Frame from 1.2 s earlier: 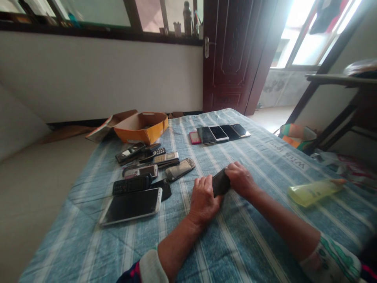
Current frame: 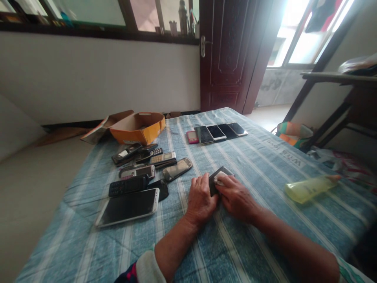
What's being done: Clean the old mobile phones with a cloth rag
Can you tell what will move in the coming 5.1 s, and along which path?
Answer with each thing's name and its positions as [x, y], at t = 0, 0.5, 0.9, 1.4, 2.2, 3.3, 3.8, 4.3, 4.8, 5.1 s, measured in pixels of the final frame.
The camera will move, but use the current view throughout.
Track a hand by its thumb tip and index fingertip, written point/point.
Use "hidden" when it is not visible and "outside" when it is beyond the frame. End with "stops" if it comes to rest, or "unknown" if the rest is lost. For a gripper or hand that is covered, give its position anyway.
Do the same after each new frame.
small whitish cloth rag: [219, 178] [217, 177] [230, 177] [228, 179] [226, 185] [234, 170] [219, 174] [224, 175] [230, 172] [231, 174]
left hand: [213, 192]/[211, 176] [215, 192]/[211, 175] [218, 193]/[211, 175] [222, 188]/[218, 176] [221, 186]/[220, 182] [215, 184]/[216, 180] [215, 192]/[211, 185] stops
right hand: [223, 190]/[216, 191] [223, 185]/[216, 183] [234, 178]/[231, 171] [232, 179]/[229, 170] [224, 184]/[221, 187] [236, 170]/[228, 171] [220, 184]/[216, 183] [224, 185]/[221, 187] [227, 183]/[225, 187] [226, 185]/[224, 189]

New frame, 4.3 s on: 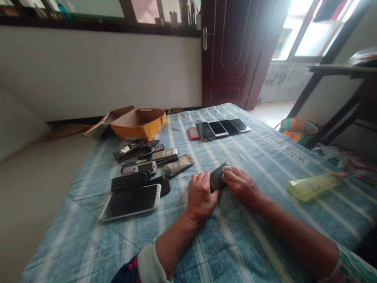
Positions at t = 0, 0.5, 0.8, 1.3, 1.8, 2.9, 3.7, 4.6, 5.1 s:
black smartphone: [217, 178] [218, 178] [219, 178] [216, 181] [217, 180] [212, 180] [220, 176] [221, 173] [222, 173]
small whitish cloth rag: [226, 171] [232, 169] [232, 170] [218, 167] [220, 167] [210, 164] hidden [232, 174] [231, 174]
left hand: [216, 189]/[214, 180] [216, 189]/[215, 180] [216, 189]/[214, 180] [216, 189]/[212, 178] [216, 189]/[213, 178] [215, 187]/[210, 169] [216, 189]/[216, 177] [229, 186]/[222, 168] [226, 183]/[223, 168]
right hand: [225, 181]/[222, 183] [229, 179]/[226, 184] [227, 181]/[225, 185] [220, 175]/[221, 178] [224, 172]/[223, 177] [213, 173]/[213, 177] [237, 167]/[229, 167] [235, 179]/[231, 181] [237, 179]/[230, 179]

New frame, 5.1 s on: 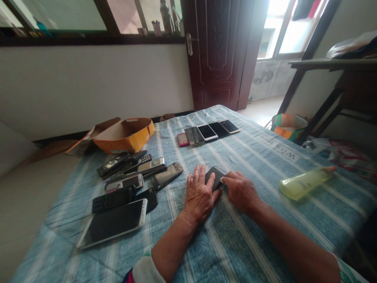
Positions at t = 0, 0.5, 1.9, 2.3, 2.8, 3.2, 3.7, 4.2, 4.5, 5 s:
black smartphone: [213, 179] [212, 179] [209, 183] [209, 182] [207, 185] [206, 186] [209, 184] stops
small whitish cloth rag: [223, 180] [223, 177] [207, 190] [205, 192] [213, 177] hidden hidden hidden hidden hidden
left hand: [218, 190]/[214, 175] [217, 191]/[211, 177] [207, 197]/[200, 186] [206, 196]/[200, 187] [206, 196]/[200, 185] [207, 192]/[202, 180] [202, 192]/[203, 178] stops
right hand: [229, 184]/[222, 185] [229, 181]/[221, 182] [211, 194]/[208, 198] [207, 197]/[208, 201] [218, 179]/[211, 182] [211, 175]/[209, 180] [213, 171]/[213, 177] [215, 168]/[214, 174] [217, 167]/[215, 172] [218, 166]/[216, 171]

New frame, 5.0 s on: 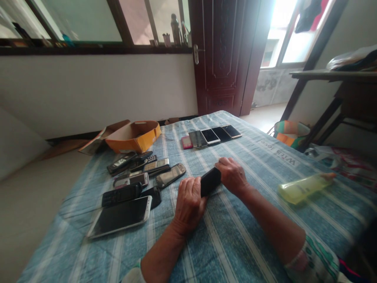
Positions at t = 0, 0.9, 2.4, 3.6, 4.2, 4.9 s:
small whitish cloth rag: hidden hidden [216, 174] [212, 181] [212, 184] [210, 188]
left hand: [204, 191]/[203, 177] [203, 192]/[200, 178] [204, 195]/[198, 184] stops
right hand: [219, 168]/[217, 173] [225, 171]/[222, 176] [223, 178]/[217, 180] [217, 187]/[214, 190] [217, 190]/[214, 192] [215, 194]/[211, 197]

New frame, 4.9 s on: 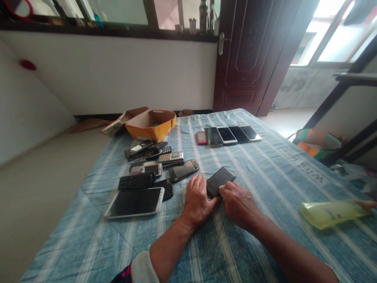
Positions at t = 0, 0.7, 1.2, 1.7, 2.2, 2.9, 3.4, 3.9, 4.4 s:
small whitish cloth rag: [222, 189] [226, 185] [217, 191] [224, 180] [214, 187] [214, 185] [214, 184] [228, 175] [211, 191]
right hand: [228, 196]/[223, 199] [233, 189]/[222, 185] [226, 196]/[217, 197] [227, 185]/[222, 190] [218, 193]/[211, 198] [216, 194]/[211, 200] [211, 196]/[211, 204] [231, 180]/[223, 182] [216, 199]/[209, 206]

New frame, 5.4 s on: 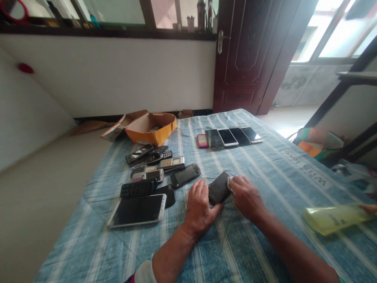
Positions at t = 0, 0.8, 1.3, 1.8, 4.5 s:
black smartphone: [220, 188] [220, 188] [219, 189] [218, 188] [208, 191]
small whitish cloth rag: [230, 182] [224, 186] [222, 185] [222, 184] [217, 186]
left hand: [218, 203]/[212, 189] [218, 203]/[210, 188] [220, 204]/[211, 189] [218, 203]/[210, 188] [226, 245]/[224, 215]
right hand: [233, 187]/[228, 191] [226, 193]/[221, 198] [226, 194]/[220, 195] [226, 193]/[221, 197] [223, 194]/[219, 199]

